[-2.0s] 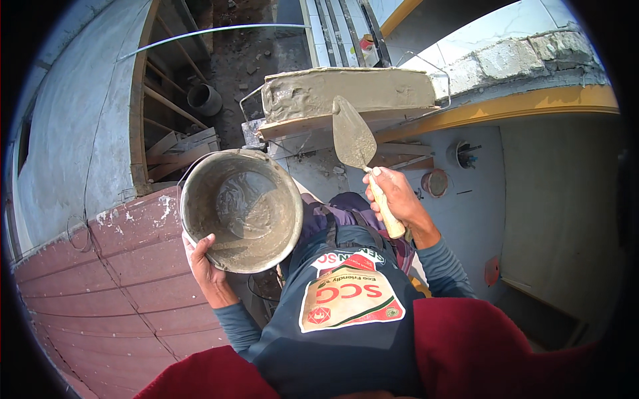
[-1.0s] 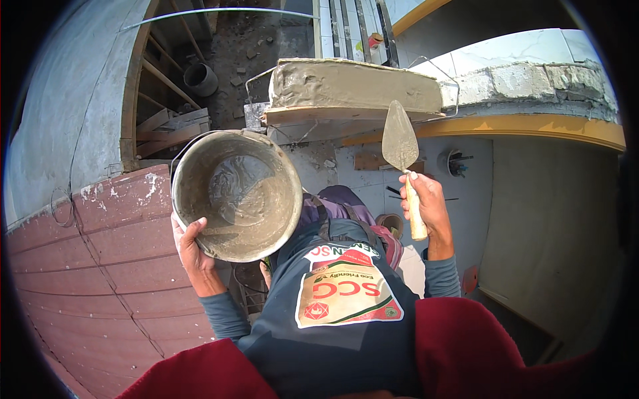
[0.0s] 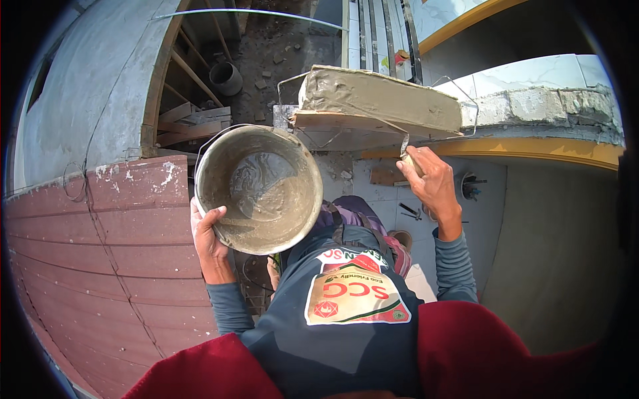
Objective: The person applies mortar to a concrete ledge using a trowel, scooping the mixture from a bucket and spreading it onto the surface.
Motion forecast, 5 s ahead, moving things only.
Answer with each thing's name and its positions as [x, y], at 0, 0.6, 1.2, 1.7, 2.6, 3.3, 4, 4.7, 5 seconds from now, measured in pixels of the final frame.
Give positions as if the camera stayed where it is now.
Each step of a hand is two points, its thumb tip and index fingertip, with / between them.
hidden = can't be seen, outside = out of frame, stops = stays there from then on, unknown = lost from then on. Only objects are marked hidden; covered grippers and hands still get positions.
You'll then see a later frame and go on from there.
wooden-handled trowel: [389, 127] [387, 112] [371, 104] [369, 103] [374, 108] [456, 123] [384, 139] [385, 141] [387, 122]
left hand: [223, 209]/[209, 190] [223, 209]/[208, 189] [223, 210]/[209, 188] [223, 210]/[208, 189] [218, 211]/[201, 184] [212, 216]/[199, 183] [215, 216]/[201, 183] stops
right hand: [402, 163]/[409, 150] [399, 147]/[406, 134] [390, 141]/[395, 128] [389, 137]/[394, 124] [392, 143]/[399, 130] [443, 158]/[452, 150] [394, 166]/[387, 169] [403, 166]/[389, 171] [388, 160]/[391, 160]

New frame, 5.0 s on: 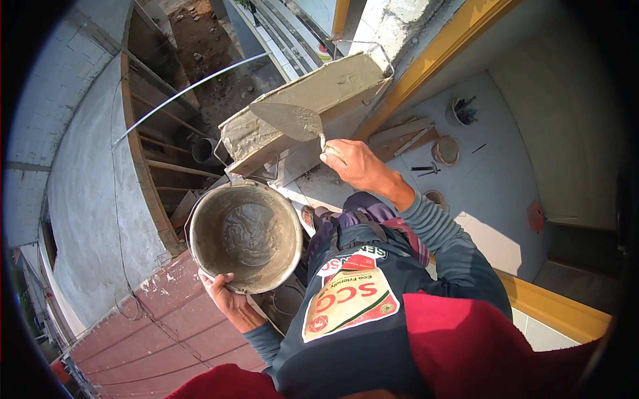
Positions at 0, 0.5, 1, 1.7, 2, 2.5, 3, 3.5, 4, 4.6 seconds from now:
mortar bucket: [246, 237] [258, 231] [332, 197] [317, 195] [338, 189] [371, 177] [378, 170] [372, 169] [371, 167] [363, 170]
wooden-handled trowel: [303, 126] [328, 151] [415, 153] [375, 146] [387, 166] [394, 171] [392, 173] [381, 186] [393, 179] [395, 159]
left hand: [230, 276]/[207, 254] [237, 271]/[214, 248] [300, 227]/[284, 198] [286, 221]/[272, 197] [307, 207]/[295, 188] [344, 188]/[338, 165] [354, 180]/[353, 152] [345, 178]/[343, 153] [343, 177]/[342, 147] [338, 180]/[330, 159]
right hand: [325, 156]/[331, 152] [355, 188]/[353, 181] [426, 188]/[423, 184] [393, 163]/[380, 173] [406, 196]/[405, 194] [405, 192]/[408, 191] [402, 196]/[407, 195] [399, 202]/[400, 214] [411, 201]/[407, 210] [421, 190]/[415, 197]

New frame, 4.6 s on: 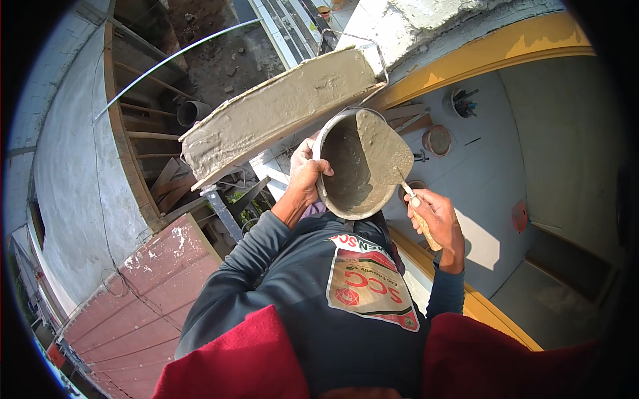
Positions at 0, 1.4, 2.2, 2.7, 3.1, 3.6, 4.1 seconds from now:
mortar bucket: [355, 165] [351, 169] [343, 175] [349, 168] [354, 174] [381, 181] [381, 175]
wooden-handled trowel: [391, 160] [369, 102] [341, 111] [402, 154] [374, 185] [386, 197] [383, 191]
left hand: [329, 172]/[322, 149] [325, 175]/[318, 156] [321, 175]/[313, 156] [320, 172]/[314, 152] [326, 170]/[327, 152] [368, 173]/[372, 163] [370, 168]/[372, 161]
right hand: [413, 197]/[405, 201] [380, 131]/[381, 132] [354, 135]/[355, 149] [398, 205]/[402, 201] [369, 217]/[375, 217] [378, 214]/[381, 216] [375, 200]/[374, 204]

